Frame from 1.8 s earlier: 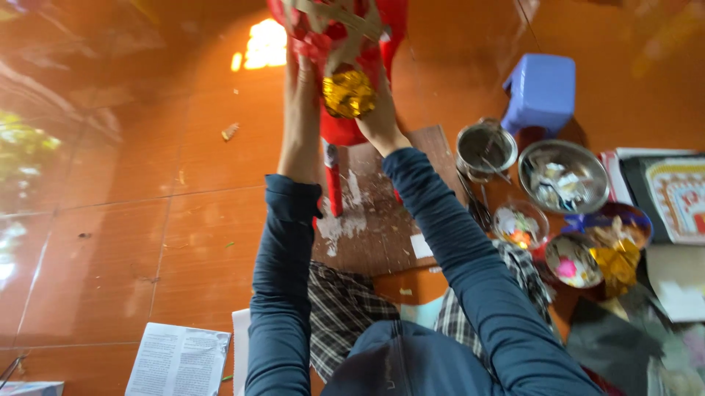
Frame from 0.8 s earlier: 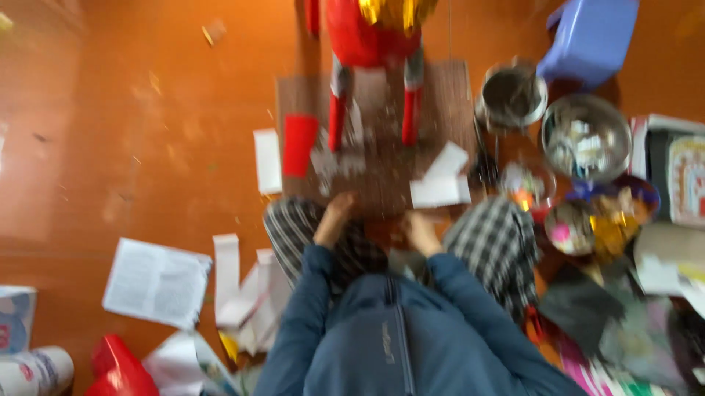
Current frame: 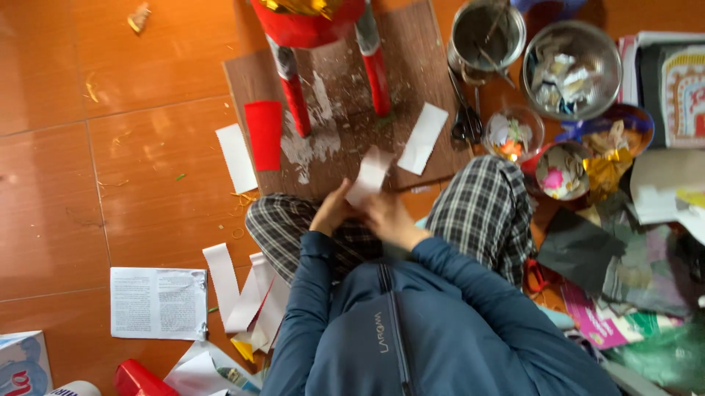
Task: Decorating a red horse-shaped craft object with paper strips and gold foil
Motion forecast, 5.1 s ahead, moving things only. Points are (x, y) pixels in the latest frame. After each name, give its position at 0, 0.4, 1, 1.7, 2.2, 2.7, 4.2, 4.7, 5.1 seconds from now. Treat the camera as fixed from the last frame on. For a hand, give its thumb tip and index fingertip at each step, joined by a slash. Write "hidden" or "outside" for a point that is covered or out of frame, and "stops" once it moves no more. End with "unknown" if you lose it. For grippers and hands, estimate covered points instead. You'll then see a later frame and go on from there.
thin glue applicator stick: (496, 66) (496, 66) (501, 54) (475, 74) (457, 77) stops
short white-backed red paper strip: (369, 178) (363, 185) (362, 180) (409, 203) (362, 219) stops
long zigzag-edged red and white paper strip: (222, 282) (222, 282) (222, 282) (222, 282) (222, 282) (222, 282) (156, 271) (277, 198) (287, 170)
left hand: (347, 178)/(357, 183) (356, 185)/(359, 175) (357, 184)/(351, 175) (406, 201)/(405, 179) (281, 178)/(278, 169) (232, 325)/(231, 321) (169, 272)/(154, 271) (255, 193)/(244, 177) (267, 152)/(271, 135)
right hand: (363, 216)/(361, 208) (434, 116)/(437, 104) (501, 79)/(498, 74) (492, 92)/(504, 78) (504, 94)/(523, 82) (465, 112)/(460, 110) (450, 129)/(445, 127) (277, 197)/(266, 173) (293, 173)/(288, 167)

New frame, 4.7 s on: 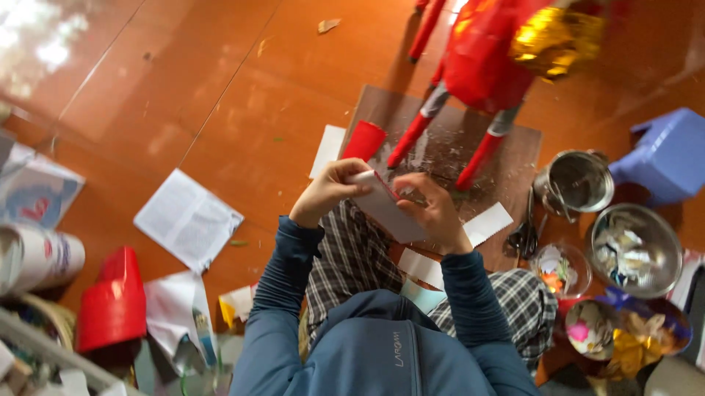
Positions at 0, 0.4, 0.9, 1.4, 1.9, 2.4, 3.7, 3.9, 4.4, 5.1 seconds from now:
black-handled pinking scissors: (524, 233) (524, 233) (524, 233) (524, 233) (524, 233) (524, 212) (459, 256) (460, 259) (463, 257) (484, 243)
long zigzag-edged red and white paper strip: (384, 205) (393, 190) (402, 196) (409, 190) (386, 195) (360, 241) (414, 214) (412, 202) (425, 220) (415, 242)
left hand: (374, 191)/(373, 175) (385, 168)/(391, 158) (395, 177)/(400, 165) (411, 186)/(393, 152) (359, 149)/(380, 140) (359, 200)/(358, 198) (428, 200)/(424, 191) (427, 203)/(426, 192) (433, 229)/(430, 222) (431, 250)/(431, 241)
right hand: (393, 203)/(393, 181) (413, 192)/(411, 186) (422, 193)/(419, 189) (428, 191)/(432, 177) (409, 221)/(411, 204) (507, 221)/(515, 215) (442, 294)/(443, 243) (440, 294)/(448, 245) (458, 284)/(441, 254) (443, 265)/(461, 225)

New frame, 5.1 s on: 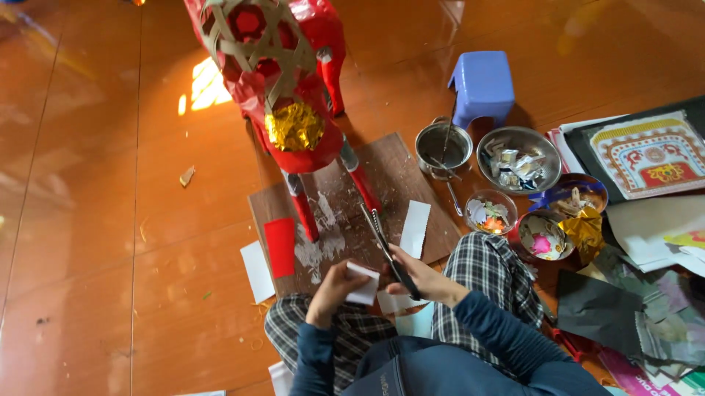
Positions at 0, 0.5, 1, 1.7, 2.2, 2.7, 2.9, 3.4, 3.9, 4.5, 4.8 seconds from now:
black-handled pinking scissors: (391, 257) (384, 283) (350, 330) (382, 277) (387, 272) (391, 267) (387, 268) (399, 243) (424, 248) (439, 239) (439, 239)
long zigzag-edged red and white paper strip: (361, 284) (365, 282) (350, 266) (338, 254) (333, 256) (342, 257) (347, 257) (346, 270) (338, 311) (367, 318) (368, 298)
left hand: (373, 284)/(368, 276) (346, 282)/(365, 284) (349, 255)/(353, 250) (329, 234)/(337, 231) (334, 236)/(334, 234) (344, 253)/(348, 260) (347, 254)/(350, 261) (351, 262)/(349, 265) (334, 286)/(335, 278) (380, 302)/(385, 293) (365, 278)/(372, 275)
right hand: (387, 291)/(380, 246) (374, 281)/(363, 258) (386, 324)/(346, 317) (400, 310)/(373, 271) (395, 301)/(377, 262) (418, 279)/(381, 262) (418, 274)/(385, 262) (403, 256)/(393, 242) (419, 242)/(432, 215) (402, 240)/(394, 230) (402, 237)/(394, 231)

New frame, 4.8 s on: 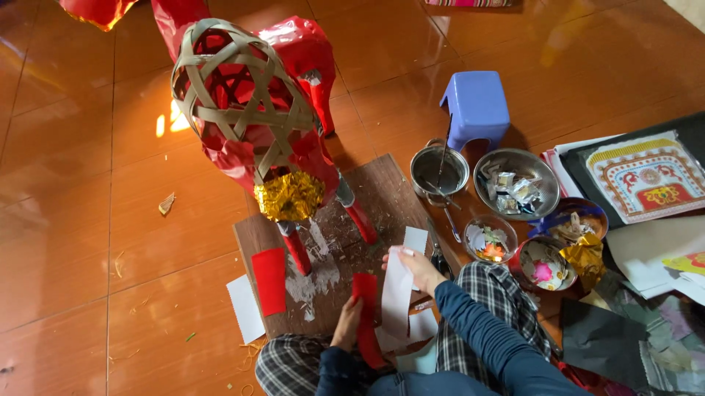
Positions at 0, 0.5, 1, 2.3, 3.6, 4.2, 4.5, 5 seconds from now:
thin glue applicator stick: (444, 196) (444, 196) (444, 196) (429, 197) (363, 259) (353, 255) (372, 273) (395, 307)
long zigzag-edged red and white paper strip: (366, 317) (342, 327) (366, 285) (359, 290) (379, 275) (375, 273) (375, 275) (368, 265)
long zigzag-edged red and white paper strip: (397, 291) (381, 269) (385, 255) stops
left hand: (362, 297)/(369, 292) (330, 307)/(339, 303) (369, 306)/(373, 300) (370, 293)/(352, 289) (382, 281)/(368, 281) (384, 291)/(375, 294) (381, 295)/(380, 297) (373, 277)/(371, 281)
right hand: (397, 253)/(389, 247) (379, 239)/(382, 216) (367, 253)/(368, 254) (436, 207)/(429, 209) (400, 267)/(391, 263) (389, 270)/(382, 263) (410, 290)/(402, 282) (435, 328)/(420, 320)

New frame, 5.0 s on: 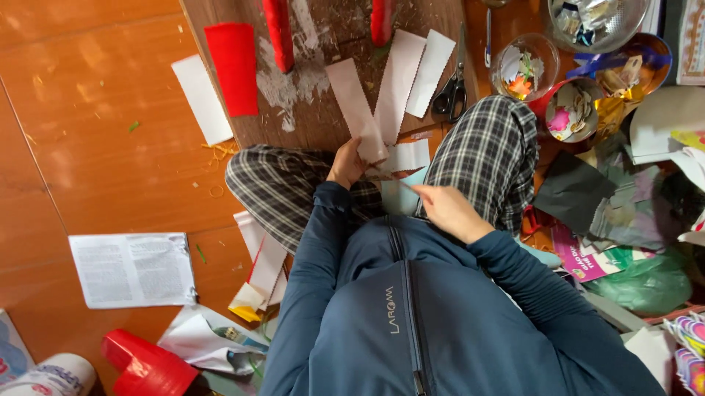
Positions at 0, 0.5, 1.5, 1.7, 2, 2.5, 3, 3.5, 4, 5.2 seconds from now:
thin glue applicator stick: (397, 180) (416, 165) (492, 2) outside (494, 19) stops
long zigzag-edged red and white paper strip: (356, 111) (359, 119) (346, 156) (340, 148) (335, 146) (333, 144) (315, 129) hidden hidden hidden
left hand: (362, 129)/(356, 132) (366, 131)/(356, 138) (335, 157)/(349, 155) (328, 152)/(346, 145) (317, 141)/(335, 133) (316, 137)/(337, 140) (286, 144)/(288, 126) unknown
right hand: (426, 198)/(410, 186) (439, 186)/(425, 171) (495, 39)/(498, 24) (469, 37)/(470, 12) (370, 174)/(356, 169) (350, 147)/(344, 149) (365, 112)/(363, 120) unknown

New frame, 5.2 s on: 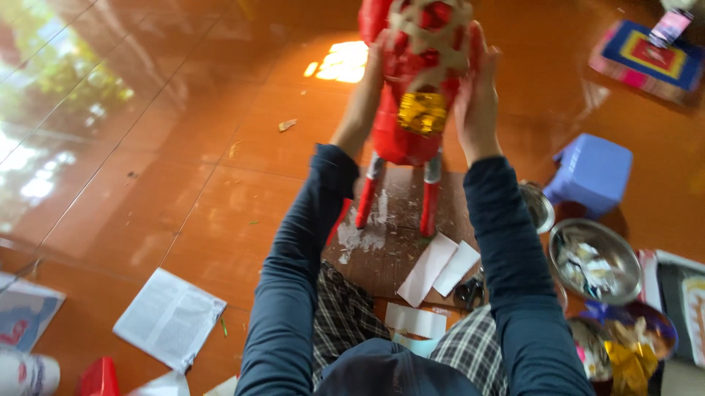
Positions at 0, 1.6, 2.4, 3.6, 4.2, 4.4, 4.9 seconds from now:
thin glue applicator stick: (518, 243) (518, 243) (518, 243) (518, 243) (529, 247) (527, 240) (500, 234)
long zigzag-edged red and white paper strip: (426, 270) (426, 270) (413, 290) (399, 305) (369, 277) (377, 279) (378, 277)
left hand: (377, 51)/(388, 34) (359, 240)/(357, 239) (382, 298)/(388, 300) (389, 319)/(398, 312) (375, 295)/(374, 286) (376, 301)/(375, 288) (378, 295)/(378, 286)
right hand: (468, 71)/(471, 35) (442, 256)/(445, 245) (417, 313)/(424, 319) (445, 277)/(439, 269) (523, 257)/(545, 259) (519, 254)/(539, 245) (497, 258)/(504, 246)

